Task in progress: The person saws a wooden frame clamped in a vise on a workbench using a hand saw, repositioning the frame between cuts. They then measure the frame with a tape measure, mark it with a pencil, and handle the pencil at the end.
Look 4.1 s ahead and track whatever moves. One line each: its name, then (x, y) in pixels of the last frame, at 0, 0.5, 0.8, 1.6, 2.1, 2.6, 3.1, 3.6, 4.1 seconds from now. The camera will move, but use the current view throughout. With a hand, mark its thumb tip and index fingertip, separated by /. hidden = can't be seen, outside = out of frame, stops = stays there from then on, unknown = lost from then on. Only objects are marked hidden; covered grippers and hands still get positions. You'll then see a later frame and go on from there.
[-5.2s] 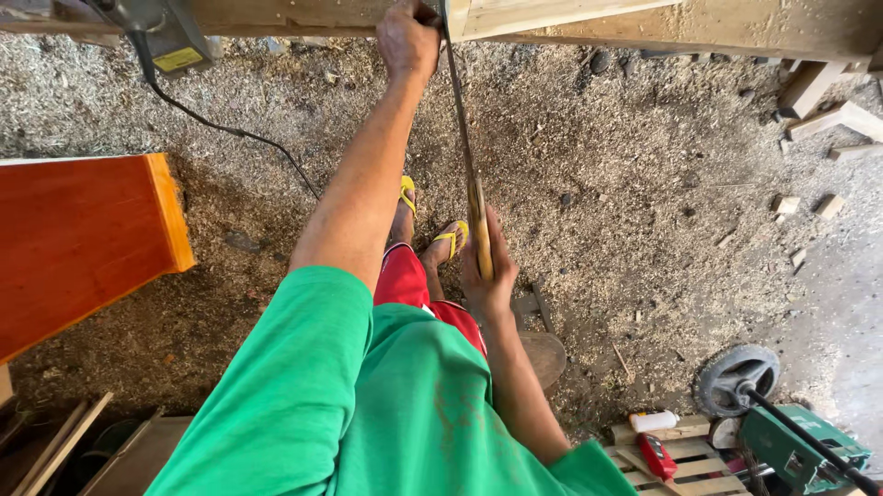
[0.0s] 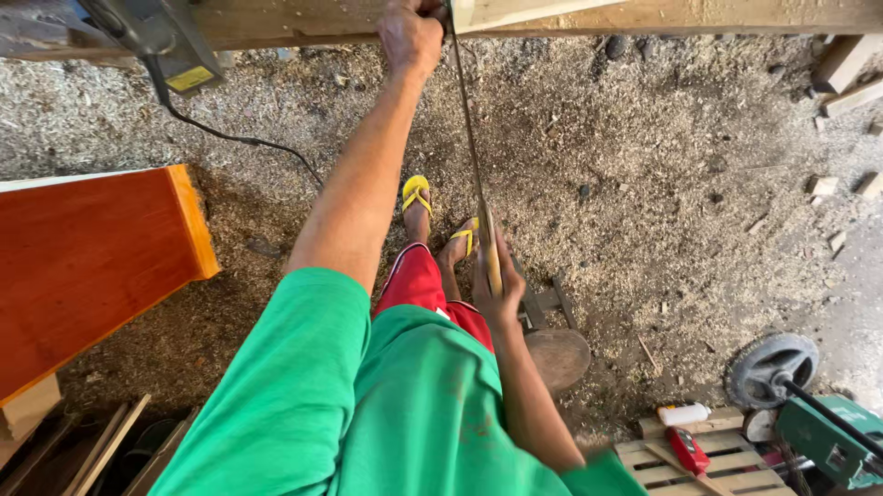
hand saw with wooden handle: (477, 179) (475, 164) (482, 211) (811, 174) outside outside outside stops
wooden stool frame: (517, 11) (517, 11) (517, 11) (517, 11) (517, 11) (517, 11) outside outside outside
small wood offcut: hidden hidden (438, 57) (625, 20) outside outside hidden hidden hidden
right hand: (484, 240)/(497, 212) (477, 230)/(492, 203) (481, 253)/(499, 226) (726, 253)/(787, 234) (825, 39)/outside (709, 22)/outside outside outside (743, 72)/(716, 1)

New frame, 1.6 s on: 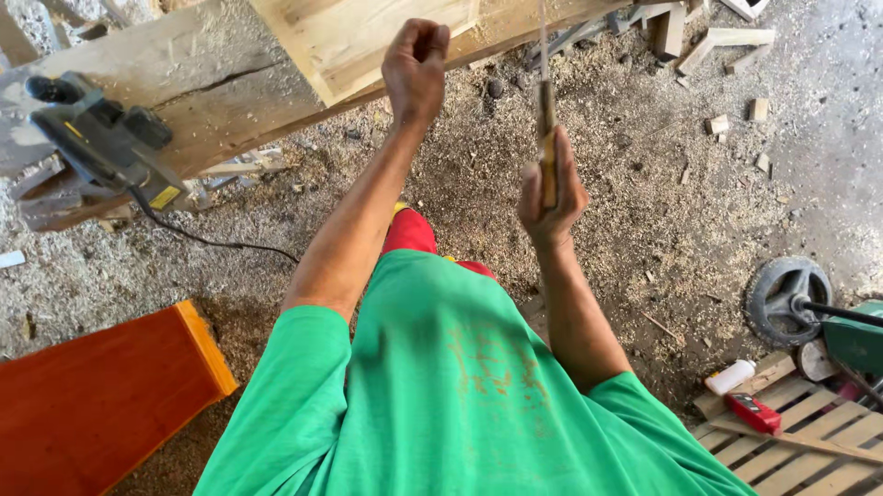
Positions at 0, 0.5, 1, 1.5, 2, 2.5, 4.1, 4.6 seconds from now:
hand saw with wooden handle: (546, 90) outside outside outside stops
wooden stool frame: (359, 34) (359, 34) (359, 34) outside outside (380, 3) outside outside
small wood offcut: (430, 60) (511, 1) outside hidden hidden hidden hidden hidden
left hand: (444, 31)/(446, 43) outside/(521, 0) outside outside (284, 26)/(250, 6) (327, 121)/(299, 94) outside outside
right hand: (538, 161)/(557, 130) (547, 22)/outside (501, 43)/outside outside outside (510, 58)/(487, 30) unknown

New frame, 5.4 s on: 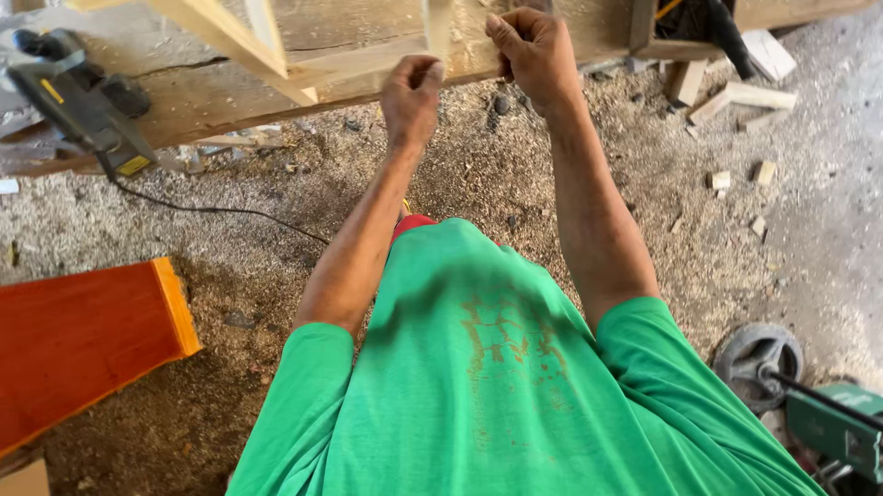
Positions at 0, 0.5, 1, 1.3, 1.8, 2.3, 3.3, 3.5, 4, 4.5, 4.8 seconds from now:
teal and black tape measure: outside outside outside outside outside outside outside outside (512, 93) (450, 134) (422, 110)
yellow pencil: (668, 8) (668, 8) (668, 8) hidden hidden hidden outside outside (498, 41) (446, 66) (436, 57)
left hand: (437, 72)/(435, 71) (587, 97)/(583, 97) (637, 59)/(631, 60) outside outside outside outside (591, 6)/outside (497, 81)/(483, 87) (401, 127)/(432, 118) (436, 105)/(418, 102)
right hand: (496, 21)/(492, 37) (626, 77)/(619, 92) (663, 61)/(657, 44) (637, 45)/(633, 48) (618, 73)/(617, 43) (639, 74)/(626, 44) outside outside (489, 69)/(486, 74) (440, 107)/(442, 100) (420, 91)/(438, 92)

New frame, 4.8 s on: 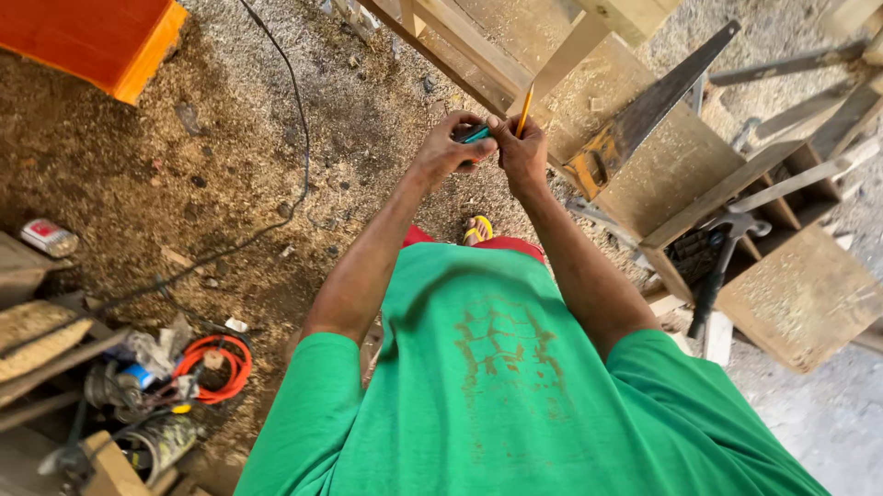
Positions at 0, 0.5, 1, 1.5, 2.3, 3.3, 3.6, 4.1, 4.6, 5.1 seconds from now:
teal and black tape measure: (473, 134) (411, 116) (416, 41) (389, 12) outside outside outside outside outside outside
yellow pencil: (524, 112) (525, 134) (561, 152) (567, 186) (524, 139) (539, 143) (539, 142) (542, 148) (548, 153) (535, 155)
left hand: (488, 142)/(481, 125) (444, 132)/(426, 125) (442, 78)/(428, 48) (416, 58)/(406, 34) (415, 52)/(401, 25) (413, 38)/outside (416, 41)/outside (407, 34)/outside (403, 29)/outside (397, 25)/outside
right hand: (489, 120)/(500, 135) (500, 123)/(497, 141) (532, 136)/(537, 139) (547, 151)/(546, 153) (497, 108)/(495, 113) (512, 109)/(514, 115) (512, 107)/(513, 114) (516, 111)/(519, 119) (526, 114)/(526, 121) (514, 115)/(511, 123)

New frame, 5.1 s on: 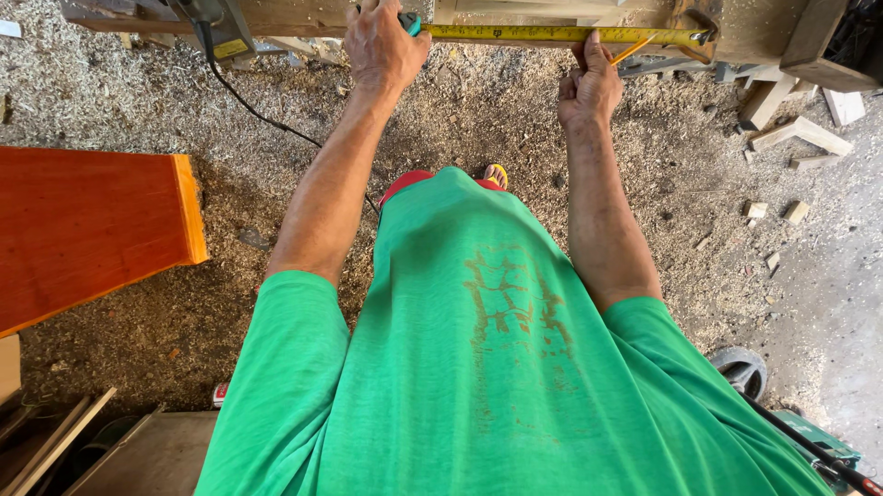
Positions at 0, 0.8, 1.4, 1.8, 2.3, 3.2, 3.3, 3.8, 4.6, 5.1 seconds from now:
teal and black tape measure: (410, 23) (433, 30) (435, 29) (438, 33) (442, 35) (435, 32) (436, 32) (443, 32) (445, 42) (449, 46)
yellow pencil: (631, 51) (560, 52) (565, 60) (564, 64) (568, 63) (570, 61) (570, 61) (568, 62) (560, 71) (564, 75)
left hand: (427, 29)/(399, 3) (458, 43)/(423, 14) (456, 38)/(425, 12) (456, 41)/(429, 24) (462, 42)/(435, 26) (458, 40)/(429, 21) (459, 39)/(430, 21) (463, 41)/(437, 19) (468, 51)/(439, 25) (470, 54)/(441, 32)
right hand: (592, 28)/(587, 37) (518, 44)/(521, 47) (522, 51)/(523, 55) (519, 56)/(521, 59) (524, 58)/(526, 58) (528, 57)/(528, 55) (528, 57)/(529, 56) (527, 53)/(529, 54) (517, 64)/(521, 66) (523, 68)/(526, 70)

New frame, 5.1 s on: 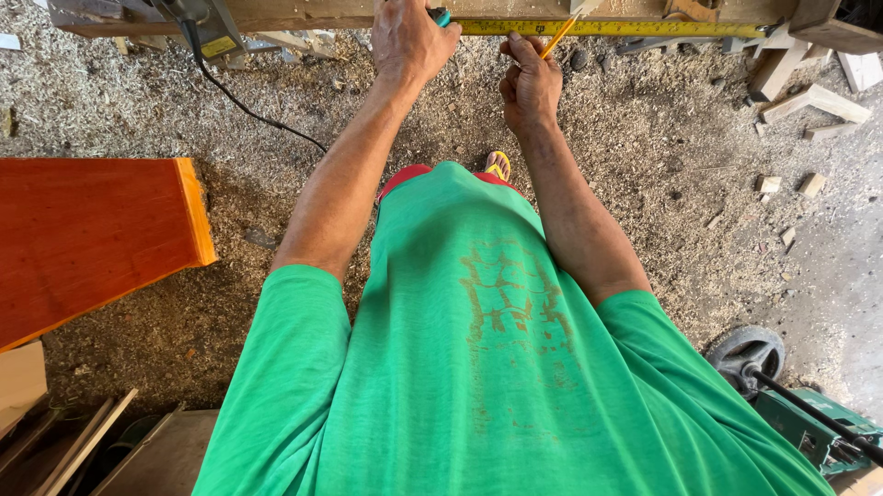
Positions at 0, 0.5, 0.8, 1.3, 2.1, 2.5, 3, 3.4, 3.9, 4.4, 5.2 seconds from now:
teal and black tape measure: (439, 17) (444, 19) (448, 22) (450, 21) (406, 13) (410, 12) (413, 13) (411, 16) (410, 17) (408, 17) (405, 11)
yellow pencil: (557, 37) (551, 36) (550, 39) (544, 38) (580, 23) stops
left hand: (461, 24)/(431, 2) (467, 25)/(439, 10) (468, 30)/(441, 14) (473, 27)/(445, 13) (433, 22)/outside (438, 22)/outside (440, 22)/outside (438, 25)/outside (436, 25)/outside stops
right hand: (515, 34)/(519, 35) (505, 33)/(514, 40) (506, 37)/(510, 39) (503, 33)/(501, 38) (531, 18)/(536, 21) (535, 19)/(539, 21) (536, 20)/(540, 22) (532, 23)/(536, 26) (531, 22)/(535, 26) (529, 21)/(533, 23) (531, 17)/(537, 19)

